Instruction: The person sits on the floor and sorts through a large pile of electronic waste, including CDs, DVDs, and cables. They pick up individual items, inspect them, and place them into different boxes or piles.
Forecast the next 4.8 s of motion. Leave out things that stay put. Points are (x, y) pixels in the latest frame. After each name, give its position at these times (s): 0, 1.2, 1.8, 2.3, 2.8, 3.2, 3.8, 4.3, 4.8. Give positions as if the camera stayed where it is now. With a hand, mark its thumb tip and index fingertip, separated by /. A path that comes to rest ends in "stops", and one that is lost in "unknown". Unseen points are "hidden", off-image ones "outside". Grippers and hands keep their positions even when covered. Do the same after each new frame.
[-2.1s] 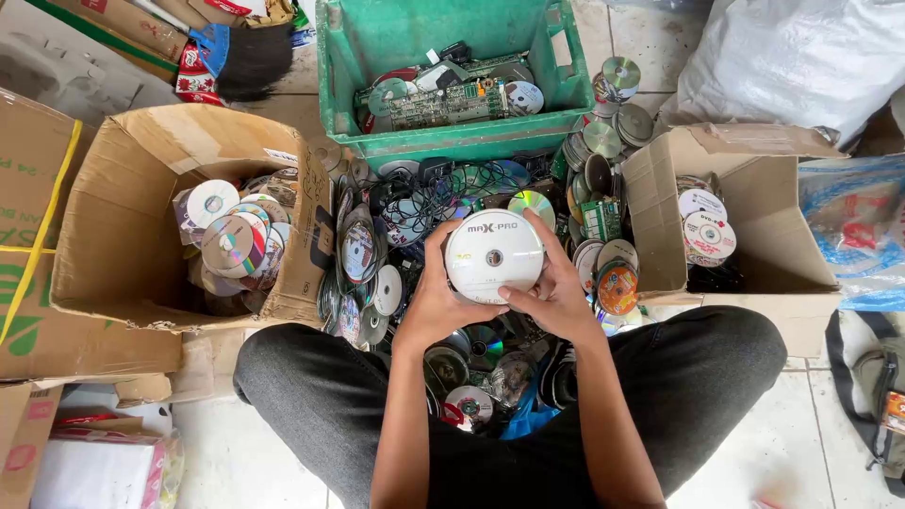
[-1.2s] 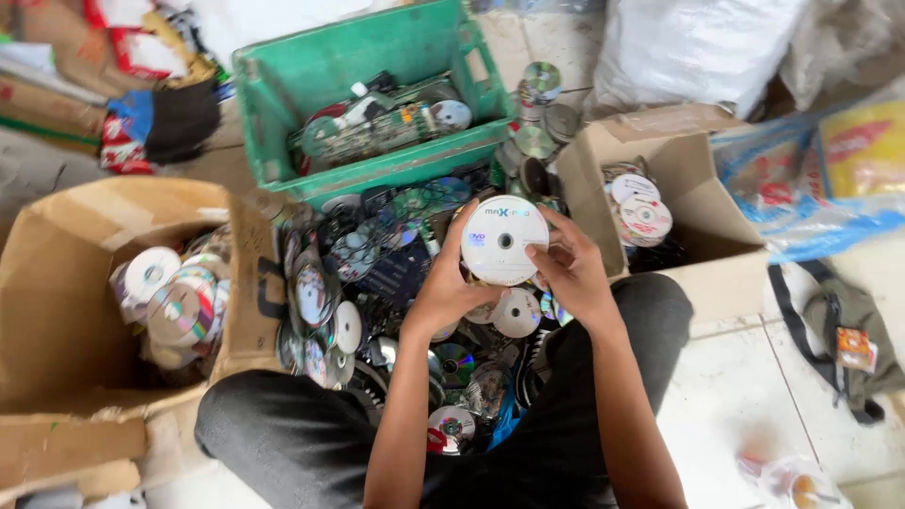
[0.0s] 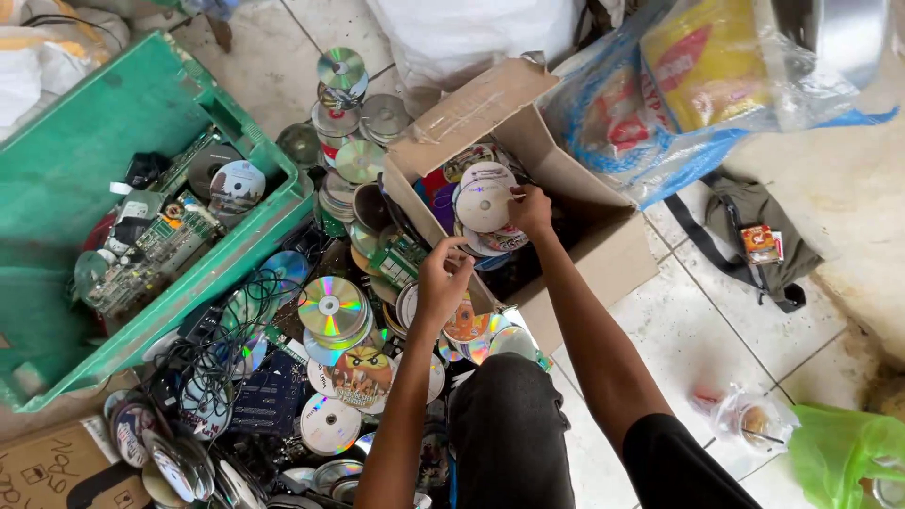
Fifty Shades of Gray DVD: hidden hidden hidden hidden hidden (160, 482) outside outside outside
left hand: (469, 260)/(467, 241) outside (296, 506)/(293, 467) outside outside outside outside outside outside
right hand: (514, 201)/(513, 192) outside outside (149, 458)/(141, 455) (169, 427)/(157, 434) (138, 442)/(140, 447) (111, 490)/(111, 495) outside outside/(239, 508)

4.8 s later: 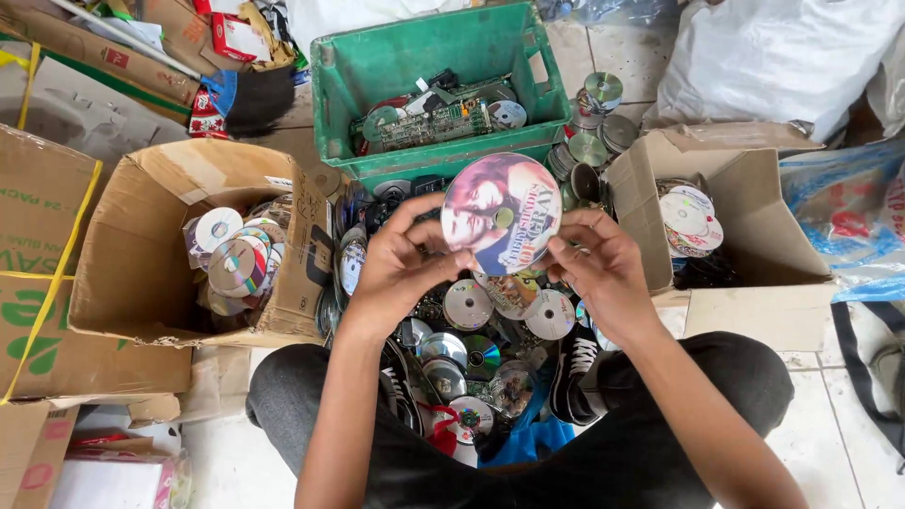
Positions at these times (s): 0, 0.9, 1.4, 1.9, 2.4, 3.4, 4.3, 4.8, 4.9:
Fifty Shades of Gray DVD: (502, 216) (486, 224) (463, 212) (475, 193) (450, 182) (457, 179) (457, 179) (449, 176) (447, 177)
left hand: (468, 262)/(456, 201) (486, 293)/(426, 196) (446, 270)/(398, 197) (462, 255)/(415, 185) (431, 219)/(390, 176) (429, 221)/(396, 174) (441, 224)/(400, 176) (431, 216)/(391, 170) (430, 216)/(390, 172)
right hand: (553, 243)/(554, 222) (496, 286)/(539, 192) (480, 271)/(520, 191) (486, 252)/(534, 177) (465, 239)/(512, 171) (471, 231)/(513, 163) (467, 230)/(508, 163) (472, 221)/(505, 167) (471, 222)/(502, 167)

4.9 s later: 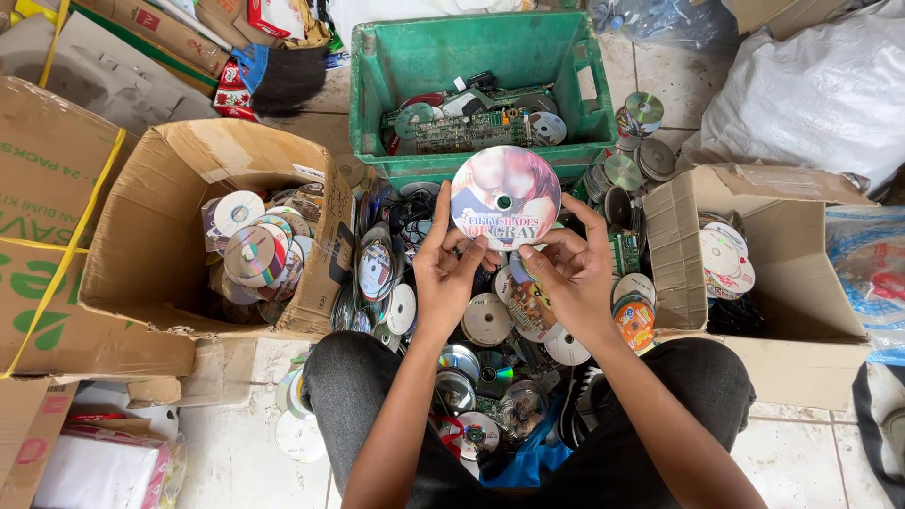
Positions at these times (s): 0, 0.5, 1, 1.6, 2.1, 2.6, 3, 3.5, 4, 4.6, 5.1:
Fifty Shades of Gray DVD: (505, 201) (502, 193) (481, 192) (478, 191) (478, 192) (476, 193) (478, 192) (500, 189) (503, 189) (489, 192) (499, 196)
left hand: (481, 239)/(446, 189) (474, 230)/(445, 188) (455, 226)/(428, 188) (454, 225)/(428, 188) (455, 225)/(429, 188) (454, 225)/(430, 189) (452, 225)/(426, 189) (470, 237)/(442, 202) (474, 239)/(448, 204) (442, 227)/(433, 203) (457, 232)/(450, 210)
right hand: (524, 251)/(565, 198) (518, 249)/(563, 199) (504, 249)/(539, 203) (501, 249)/(534, 204) (502, 248)/(534, 205) (501, 249)/(534, 205) (504, 246)/(538, 200) (522, 236)/(561, 187) (526, 233)/(560, 184) (518, 239)/(548, 188) (530, 237)/(554, 188)

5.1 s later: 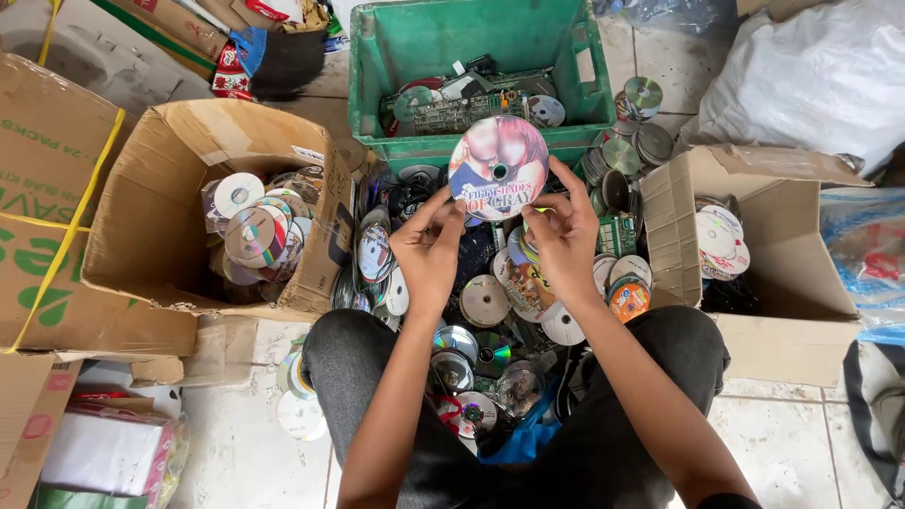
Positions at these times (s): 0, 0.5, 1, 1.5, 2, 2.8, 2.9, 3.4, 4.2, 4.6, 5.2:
Fifty Shades of Gray DVD: (499, 170) (489, 174) (511, 211) (514, 221) (528, 225) (515, 207) (517, 205) (508, 188) stops
left hand: (458, 205)/(451, 183) (445, 206)/(439, 188) (460, 209)/(463, 206) (456, 222)/(464, 224) (469, 219)/(476, 230) (466, 208)/(467, 200) (474, 214)/(470, 203) (459, 207)/(467, 210) (448, 207)/(452, 191) (462, 212)/(462, 195) (459, 209)/(452, 185)
right hand: (530, 210)/(554, 161) (525, 218)/(549, 167) (558, 195)/(561, 193) (572, 192)/(558, 204) (591, 197)/(577, 207) (575, 187)/(558, 182) (580, 183)/(561, 172) (556, 191)/(562, 157) (551, 203)/(559, 157) (559, 199)/(566, 154) (561, 201)/(561, 161)

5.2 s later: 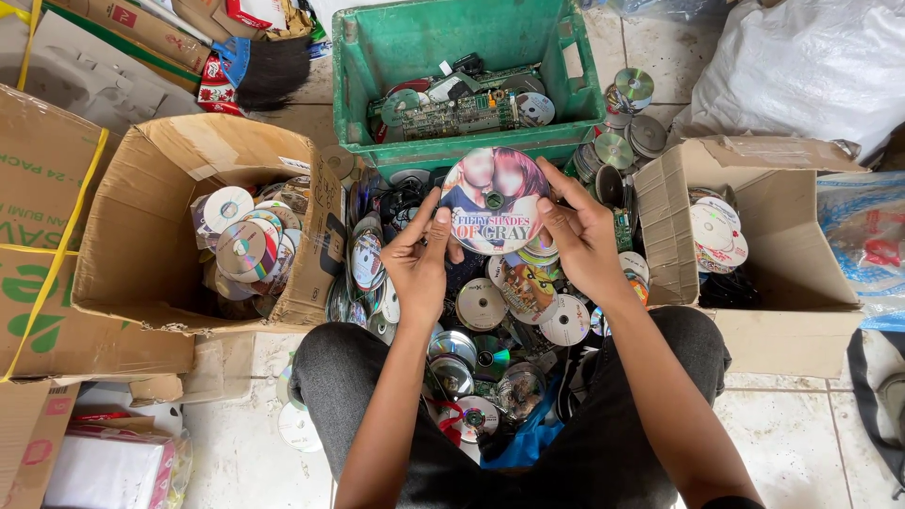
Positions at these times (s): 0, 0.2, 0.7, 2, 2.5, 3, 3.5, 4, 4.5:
Fifty Shades of Gray DVD: (493, 201) (495, 201) (500, 199) (501, 202) (502, 204) (448, 187) (339, 197) (286, 214) (225, 238)
left hand: (446, 218)/(437, 193) (446, 219)/(438, 194) (453, 222)/(445, 196) (452, 222)/(450, 199) (455, 226)/(450, 203) (386, 200)/(390, 187) (273, 219)/(277, 208) (238, 252)/(224, 235) (184, 290)/(168, 276)
right hand: (549, 206)/(546, 164) (547, 205)/(546, 164) (551, 202)/(555, 161) (546, 205)/(554, 165) (549, 204)/(555, 166) (502, 203)/(498, 165) (380, 211)/(374, 175) (315, 218)/(307, 201) (245, 227)/(239, 216)

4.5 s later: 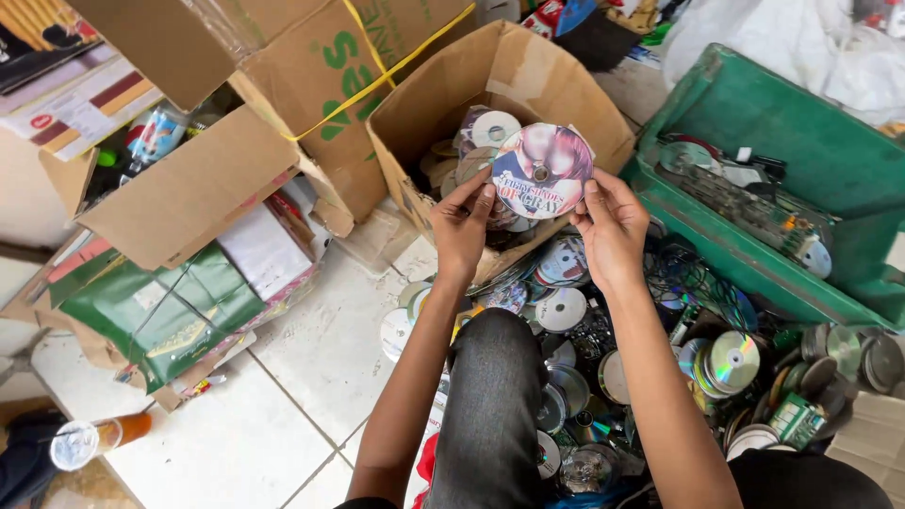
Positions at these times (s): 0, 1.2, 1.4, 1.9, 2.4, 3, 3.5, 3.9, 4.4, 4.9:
Fifty Shades of Gray DVD: (542, 171) (486, 183) (488, 176) (495, 181) stops
disc with white and pink building label: (734, 359) (734, 359) (734, 359) (734, 359) (734, 359) (739, 364) (704, 362) (706, 367) (801, 391) (823, 399)
left hand: (488, 188)/(486, 168) (472, 213)/(474, 200) (482, 205)/(482, 198) (667, 292)/(681, 278) (781, 434)/(782, 417) (728, 404)/(721, 382) (704, 396)/(712, 337) (715, 399)/(718, 342) (836, 427)/(790, 409) (886, 379)/(826, 428)
right hand: (589, 183)/(586, 170) (524, 192)/(507, 172) (528, 191)/(511, 178) (657, 287)/(641, 269) (787, 423)/(787, 405) (794, 401)/(799, 388) (739, 372)/(750, 369) (744, 381)/(748, 375) outside/(871, 399) outside

